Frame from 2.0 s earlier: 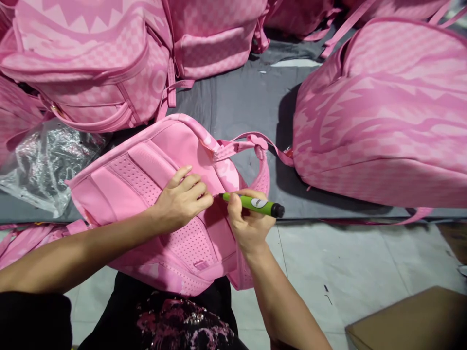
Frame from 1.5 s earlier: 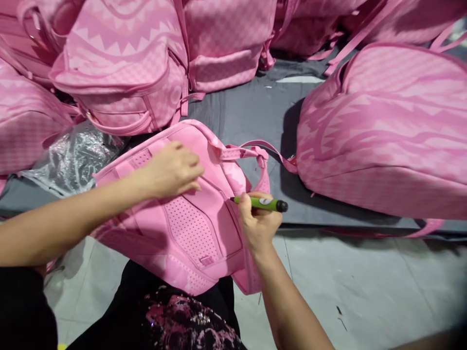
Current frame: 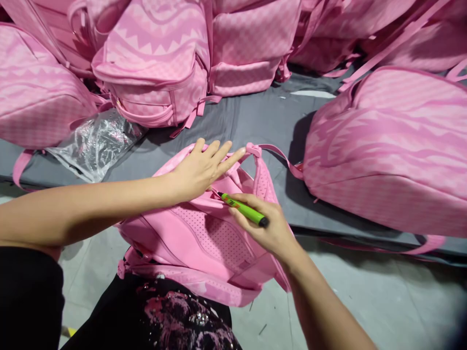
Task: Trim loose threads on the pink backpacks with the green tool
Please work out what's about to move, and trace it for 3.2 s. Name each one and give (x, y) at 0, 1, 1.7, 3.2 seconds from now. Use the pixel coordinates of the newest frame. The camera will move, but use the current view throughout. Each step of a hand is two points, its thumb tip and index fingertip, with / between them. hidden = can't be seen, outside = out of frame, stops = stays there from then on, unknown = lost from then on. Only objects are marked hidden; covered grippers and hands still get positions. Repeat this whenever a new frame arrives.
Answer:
green thread trimming tool: (244, 209) (248, 199) (243, 199) (222, 195)
pink patterned backpack: (204, 228) (206, 216) (201, 214) (213, 224)
left hand: (213, 180)/(244, 151) (219, 176)/(250, 145) (220, 171)/(247, 145) (184, 167)/(225, 146)
right hand: (232, 209)/(228, 198) (236, 198)/(227, 195) (229, 196)/(224, 196) (213, 193)/(206, 183)

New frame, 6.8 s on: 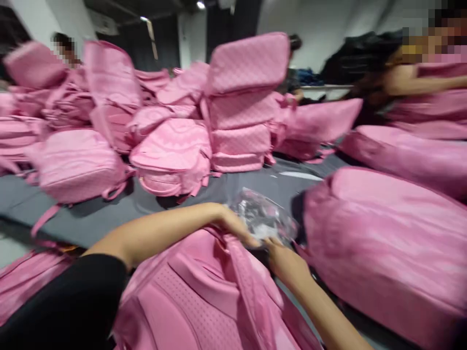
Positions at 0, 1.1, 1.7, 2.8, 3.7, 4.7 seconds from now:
green thread trimming tool: hidden hidden hidden hidden (292, 302) (205, 274)
pink patterned backpack: (204, 301) (204, 301) (204, 301) (204, 301) (204, 301) (201, 325)
left hand: (247, 244)/(243, 243) (245, 206)/(249, 209) (229, 212)/(231, 217) (251, 231)/(249, 224) (242, 243)/(252, 240) (174, 279)/(170, 241)
right hand: (268, 252)/(257, 244) (247, 224)/(245, 219) (249, 231)/(248, 229) (267, 240)/(260, 231) (268, 258)/(261, 266) (203, 278)/(203, 278)

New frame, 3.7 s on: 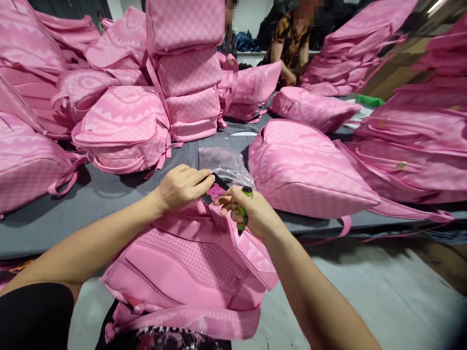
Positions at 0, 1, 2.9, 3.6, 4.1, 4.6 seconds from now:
green thread trimming tool: (244, 207) (187, 222) hidden hidden (242, 236) (169, 245)
pink patterned backpack: (190, 267) (194, 261) hidden (306, 152) stops
pink patterned backpack: (124, 128) (124, 128) (124, 128) (124, 128) (91, 109) (144, 242)
left hand: (208, 182)/(215, 179) (162, 232)/(150, 204) unknown
right hand: (226, 184)/(224, 196) (186, 226)/(186, 226) unknown

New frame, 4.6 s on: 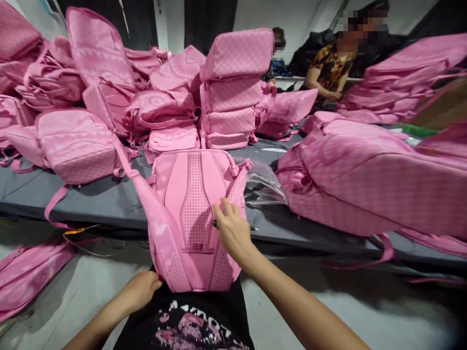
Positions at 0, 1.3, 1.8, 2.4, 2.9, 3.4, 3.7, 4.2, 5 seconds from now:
green thread trimming tool: (216, 224) (252, 225) (258, 216) (248, 216) (248, 214) (244, 214) (242, 219) (256, 238) (264, 234)
pink patterned backpack: (193, 219) (199, 208) (194, 205) (193, 199) (192, 195) (192, 196) (200, 217) (236, 252) (239, 238)
left hand: (167, 280)/(167, 292) (223, 195)/(215, 186) (221, 213)/(218, 205) (225, 208)/(221, 208) (223, 208)/(219, 209) (224, 207)/(221, 207) (213, 202)/(213, 193) (230, 231)/(228, 225) (229, 212)/(261, 190)
right hand: (221, 218)/(212, 208) (239, 219)/(241, 221) (241, 208)/(243, 210) (231, 209)/(231, 210) (230, 206)/(230, 209) (231, 207)/(230, 208) (230, 212)/(229, 202) (246, 225)/(242, 215) (251, 228)/(254, 216)

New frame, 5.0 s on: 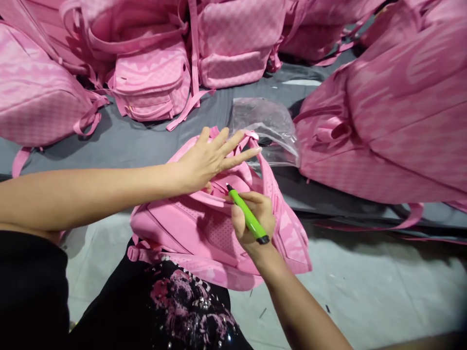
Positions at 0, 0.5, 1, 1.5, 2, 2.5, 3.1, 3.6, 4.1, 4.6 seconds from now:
green thread trimming tool: (248, 215) (241, 198) (239, 192) (237, 194) (234, 193) (226, 192) (215, 187) (223, 189) (211, 182) (207, 179)
pink patterned backpack: (219, 214) (213, 208) (213, 199) (213, 199) (212, 202) (219, 214) (227, 221) (228, 218) (226, 213) (219, 211)
left hand: (210, 182)/(256, 150) (215, 168)/(246, 142) (230, 172)/(249, 142) (221, 165)/(247, 141) (221, 163)/(245, 141) (196, 169)/(237, 136) (194, 174)/(234, 137) (190, 162)/(224, 137) stops
right hand: (232, 206)/(238, 190) (232, 197)/(225, 190) (228, 190)/(223, 183) (224, 186)/(223, 181) (222, 186)/(222, 181) (214, 187)/(213, 180) (206, 185)/(202, 178) (214, 185)/(211, 177) (204, 179)/(200, 171) (201, 177)/(197, 170)

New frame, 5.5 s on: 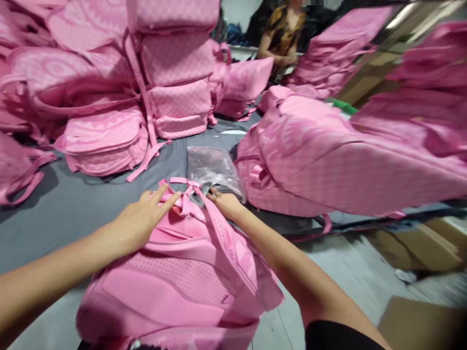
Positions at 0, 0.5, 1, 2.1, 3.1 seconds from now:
green thread trimming tool: hidden hidden hidden (261, 240) (180, 248)
pink patterned backpack: (179, 277) (178, 277) (177, 278) (172, 307) (174, 290)
right hand: (212, 201)/(205, 196) (211, 195)/(204, 188) (208, 190)/(211, 191) (241, 223)/(232, 216) (180, 243)/(180, 247)

